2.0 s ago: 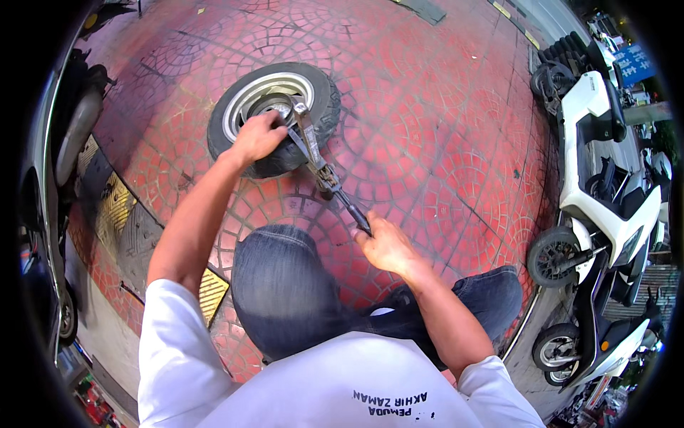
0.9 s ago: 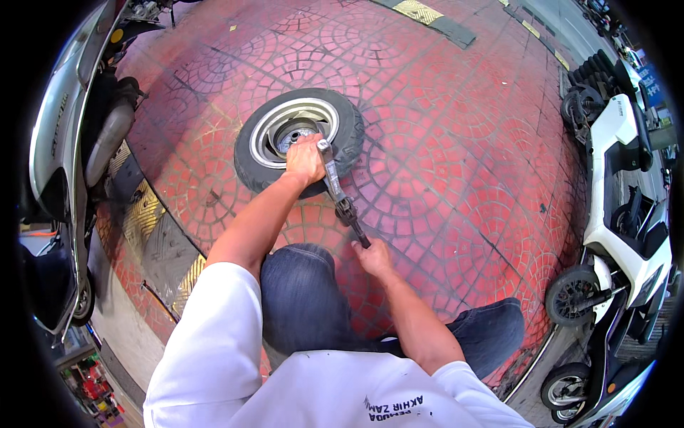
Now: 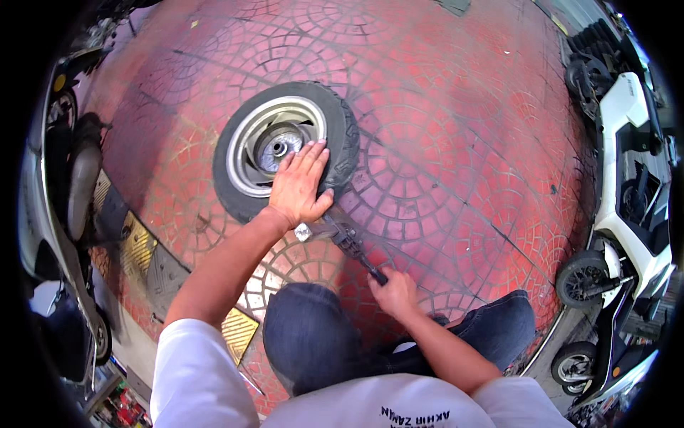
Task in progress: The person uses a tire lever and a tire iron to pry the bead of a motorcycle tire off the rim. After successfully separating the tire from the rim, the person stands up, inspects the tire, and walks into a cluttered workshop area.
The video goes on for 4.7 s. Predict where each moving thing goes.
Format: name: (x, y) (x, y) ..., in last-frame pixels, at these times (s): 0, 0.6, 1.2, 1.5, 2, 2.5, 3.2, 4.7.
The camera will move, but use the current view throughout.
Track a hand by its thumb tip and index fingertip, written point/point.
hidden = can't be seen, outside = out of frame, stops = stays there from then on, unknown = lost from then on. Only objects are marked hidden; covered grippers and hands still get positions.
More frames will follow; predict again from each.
motorcycle wheel with black tire: (285, 152) (289, 149) (292, 150) (295, 144) (288, 146) (304, 162) (323, 176) (304, 213)
metal bead breaker tool: (342, 235) (348, 226) (343, 230) (327, 218) (348, 210) (388, 253) (419, 222) (438, 231)
left hand: (327, 191)/(325, 149) (332, 168)/(306, 129) (337, 172)/(315, 133) (324, 169)/(304, 133) (254, 182)/(227, 181) (267, 194)/(272, 196) (307, 228)/(308, 240) (514, 200)/(456, 143)
right hand: (369, 275)/(378, 276) (376, 281)/(387, 277) (370, 265)/(377, 264) (353, 250)/(359, 247) (381, 266)/(390, 267) (466, 252)/(453, 243) (442, 218)/(438, 219) (467, 231)/(456, 227)

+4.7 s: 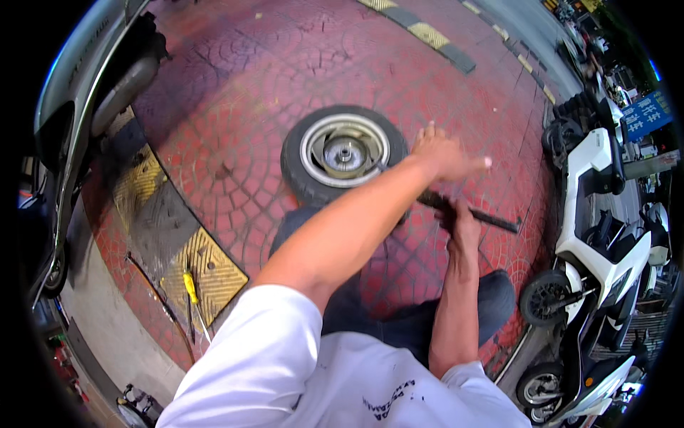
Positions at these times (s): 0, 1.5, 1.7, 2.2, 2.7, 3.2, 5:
motorcycle wheel with black tire: (344, 155) (344, 155) (344, 155) (344, 155) (344, 155) (344, 155) (338, 171)
metal bead breaker tool: (434, 199) (496, 106) (515, 42) (339, 21) (187, 149) (183, 158) (185, 155)
left hand: (489, 162)/(452, 137) (329, 80)/(340, 83) (421, 118)/(425, 123) (366, 57)/(366, 73) (201, 171)/(201, 174) (196, 175)/(198, 184) (295, 159)/(275, 156)
right hand: (455, 199)/(447, 198) (582, 125)/(542, 124) (610, 107)/(567, 84) (458, 110)/(451, 79) (489, 198)/(481, 188) (387, 191)/(383, 182) (387, 181)/(404, 190)

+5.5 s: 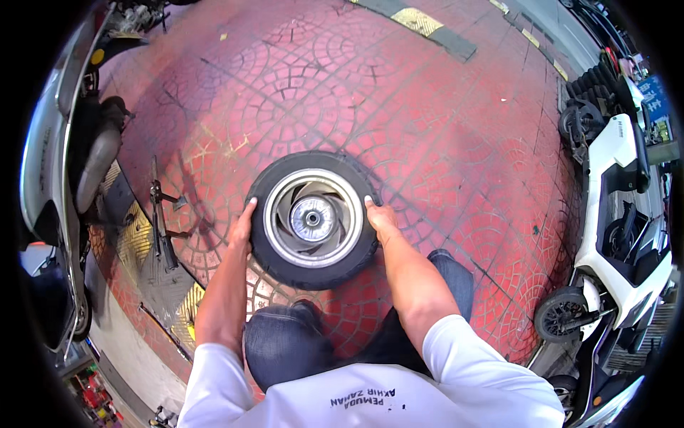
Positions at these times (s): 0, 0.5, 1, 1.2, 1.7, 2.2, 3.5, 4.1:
motorcycle wheel with black tire: (313, 219) (252, 219) (259, 237) (266, 229) stops
long yellow-handled screwdriver: (192, 332) (192, 332) (192, 332) (192, 332) (202, 329) (198, 329) (149, 320) (156, 331)
dark flat tire iron: (194, 357) (194, 357) (194, 357) (194, 357) hidden hidden (287, 187) (265, 195)
left hand: (254, 199)/(255, 209) (280, 230)/(254, 199) (251, 292)/(256, 287) (233, 340)/(234, 336) (210, 329)/(197, 328) (205, 329)/(195, 328) (133, 319)/(146, 298) (142, 334)/(149, 321)
right hand: (367, 196)/(382, 209) (337, 152)/(312, 164) (311, 212)/(317, 206) (326, 220)/(333, 216) (322, 241)/(330, 234) (313, 254)/(321, 247) (306, 211)/(297, 206) (257, 215)/(256, 211)

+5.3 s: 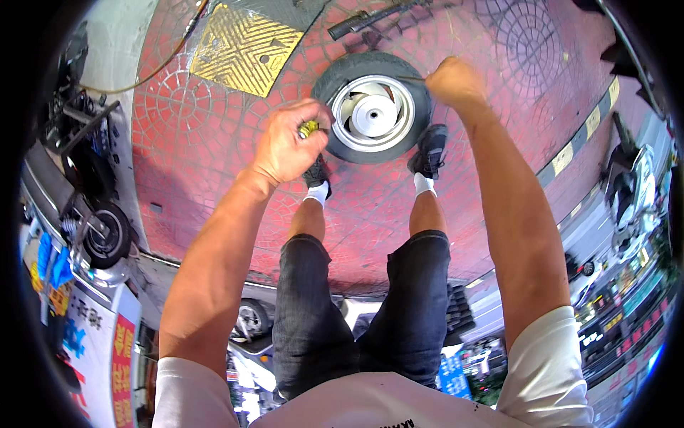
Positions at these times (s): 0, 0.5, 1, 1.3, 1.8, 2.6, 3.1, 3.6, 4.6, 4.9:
long yellow-handled screwdriver: (311, 128) (323, 110) (345, 141) (351, 149) (325, 176) (335, 154) (342, 157) (354, 175) (432, 125) (474, 119)
dark flat tire iron: (408, 78) (408, 74) (426, 75) (445, 79) (377, 71) (337, 77) (360, 106) (375, 110) (370, 127) (374, 118)
left hand: (322, 136)/(326, 129) (337, 117)/(341, 108) (355, 166)/(358, 158) (364, 184)/(368, 174) (338, 197)/(337, 189) (347, 159)/(345, 154) (358, 174)/(358, 170) (383, 205)/(381, 199) (400, 147)/(384, 150) (389, 133)/(379, 135)
right hand: (436, 78)/(443, 78) (429, 64)/(434, 59) (459, 74)/(460, 77) (485, 85)/(480, 81) (413, 54)/(399, 51) (334, 53)/(338, 50) (374, 119)/(370, 110) (397, 139)/(392, 135) (423, 132)/(425, 132) (490, 154)/(485, 130)

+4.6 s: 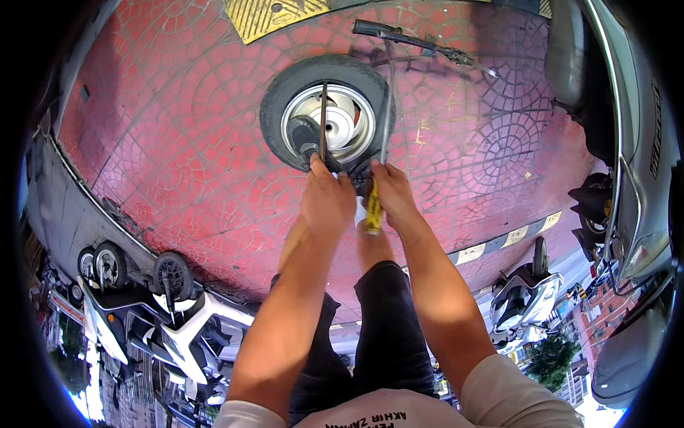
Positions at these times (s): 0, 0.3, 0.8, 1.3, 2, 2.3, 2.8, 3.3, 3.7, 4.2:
long yellow-handled screwdriver: (382, 166) (429, 183) (425, 171) (459, 117) (437, 110) (431, 135) (410, 143) (387, 165) (429, 123) (450, 106)
dark flat tire iron: (324, 134) (329, 128) (317, 133) (322, 128) (326, 128) (326, 127) (334, 120) (335, 121) (331, 127) (325, 130)
left hand: (341, 170)/(322, 164) (335, 151)/(323, 147) (320, 149)/(307, 139) (341, 133)/(314, 106) (350, 135)/(316, 104) (350, 133)/(317, 104) (354, 134)/(323, 102) (354, 134)/(323, 102) (352, 132)/(320, 102) (347, 131)/(311, 103)
right hand: (370, 168)/(370, 169) (427, 223)/(433, 199) (437, 202)/(443, 180) (542, 122)/(530, 133) (529, 104)/(514, 118) (471, 153)/(458, 122) (440, 171)/(430, 136) (396, 202)/(407, 164) (481, 138)/(469, 122) (513, 110)/(508, 115)

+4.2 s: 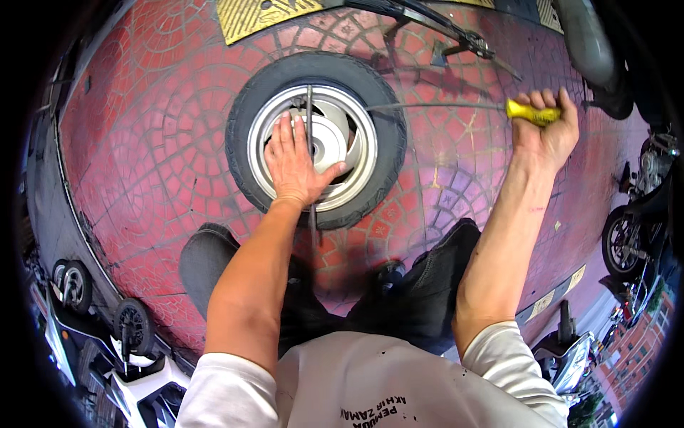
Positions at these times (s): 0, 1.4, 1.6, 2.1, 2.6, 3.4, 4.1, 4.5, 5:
long yellow-handled screwdriver: (481, 107) (470, 130) (469, 127) (484, 99) (477, 63) (347, 208) (309, 210) (317, 189) (304, 174)
dark flat tire iron: (311, 158) (314, 152) (312, 156) (313, 161) (315, 161) (319, 157) (293, 135) (251, 142) (261, 171)
left hand: (342, 164)/(295, 117) (345, 167)/(301, 119) (342, 164)/(298, 118) (343, 164)/(298, 118) (343, 159)/(297, 115) (348, 159)/(302, 114) (289, 153)/(288, 130) (263, 134)/(252, 139) (270, 138)/(268, 170)
right hand: (561, 92)/(556, 102) (537, 131)/(531, 137) (540, 134)/(532, 140) (574, 94)/(563, 99) (555, 15)/(550, 27) (335, 256)/(362, 212) (272, 281)/(278, 272) (285, 263)/(280, 247) (266, 259)/(258, 241)

